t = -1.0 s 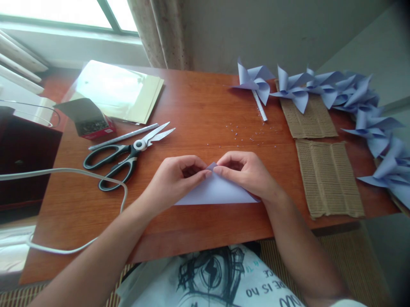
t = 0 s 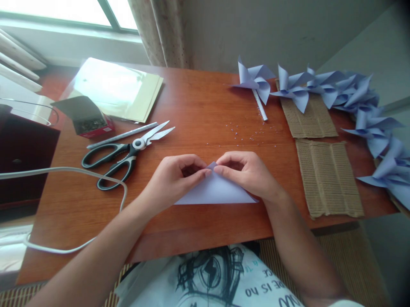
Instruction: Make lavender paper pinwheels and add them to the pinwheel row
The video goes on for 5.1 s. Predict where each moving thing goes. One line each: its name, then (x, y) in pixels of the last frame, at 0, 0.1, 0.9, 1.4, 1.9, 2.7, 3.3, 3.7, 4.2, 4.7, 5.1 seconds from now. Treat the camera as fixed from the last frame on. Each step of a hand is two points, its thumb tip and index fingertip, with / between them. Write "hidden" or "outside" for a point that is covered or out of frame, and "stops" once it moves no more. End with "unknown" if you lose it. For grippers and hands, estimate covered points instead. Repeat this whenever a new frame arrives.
lavender paper sheet: (213, 188) (213, 189) (213, 193) (213, 191) (213, 190) (209, 177) (208, 178) (208, 178) stops
left hand: (213, 175)/(208, 177) (213, 175)/(208, 177) (212, 176)/(208, 181) (211, 175)/(207, 180) (207, 174)/(204, 177) (226, 199)/(223, 180) (222, 198)/(221, 176) (221, 198)/(221, 177) (226, 214)/(225, 188) (245, 239)/(229, 191) (248, 245)/(230, 191)
right hand: (214, 169)/(215, 172) (214, 169)/(214, 172) (213, 172)/(213, 174) (215, 169)/(215, 172) (214, 167)/(214, 171) (213, 157)/(213, 161) (213, 157)/(213, 159) (214, 160)/(210, 163) (214, 159)/(211, 163) (214, 159)/(211, 161) (217, 166)/(212, 162)

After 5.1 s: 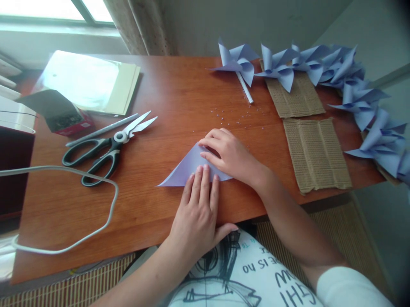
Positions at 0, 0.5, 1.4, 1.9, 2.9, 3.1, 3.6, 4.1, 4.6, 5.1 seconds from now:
lavender paper sheet: (197, 168) (198, 167) (197, 167) (197, 168) (196, 168) (196, 169) (198, 168) (201, 167) (203, 167) (206, 167)
left hand: (239, 225)/(218, 177) (238, 225)/(218, 177) (236, 225)/(216, 178) (212, 229)/(192, 183) (211, 222)/(198, 185) (197, 222)/(183, 186) (191, 219)/(175, 184) (211, 227)/(210, 194) (220, 233)/(218, 194) (191, 196)/(193, 174)
right hand: (203, 153)/(198, 149) (243, 174)/(234, 156) (215, 172)/(215, 152) (212, 176)/(210, 152) (212, 174)/(212, 152) (211, 175)/(211, 153) (223, 168)/(222, 149) (228, 164)/(234, 137) (224, 167)/(225, 146) (227, 177)/(221, 172)

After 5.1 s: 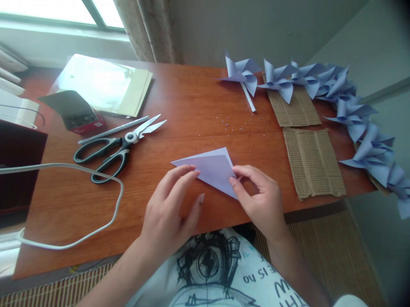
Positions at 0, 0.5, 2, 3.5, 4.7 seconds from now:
lavender paper sheet: (213, 169) (198, 182) (205, 185) (213, 182) (216, 184)
left hand: (198, 196)/(201, 175) (186, 208)/(196, 204) (196, 206)/(205, 193) (220, 211)/(219, 184) (226, 222)/(227, 190)
right hand: (232, 179)/(227, 174) (213, 212)/(201, 204) (210, 200)/(205, 186) (231, 171)/(227, 165) (217, 169)/(212, 160)

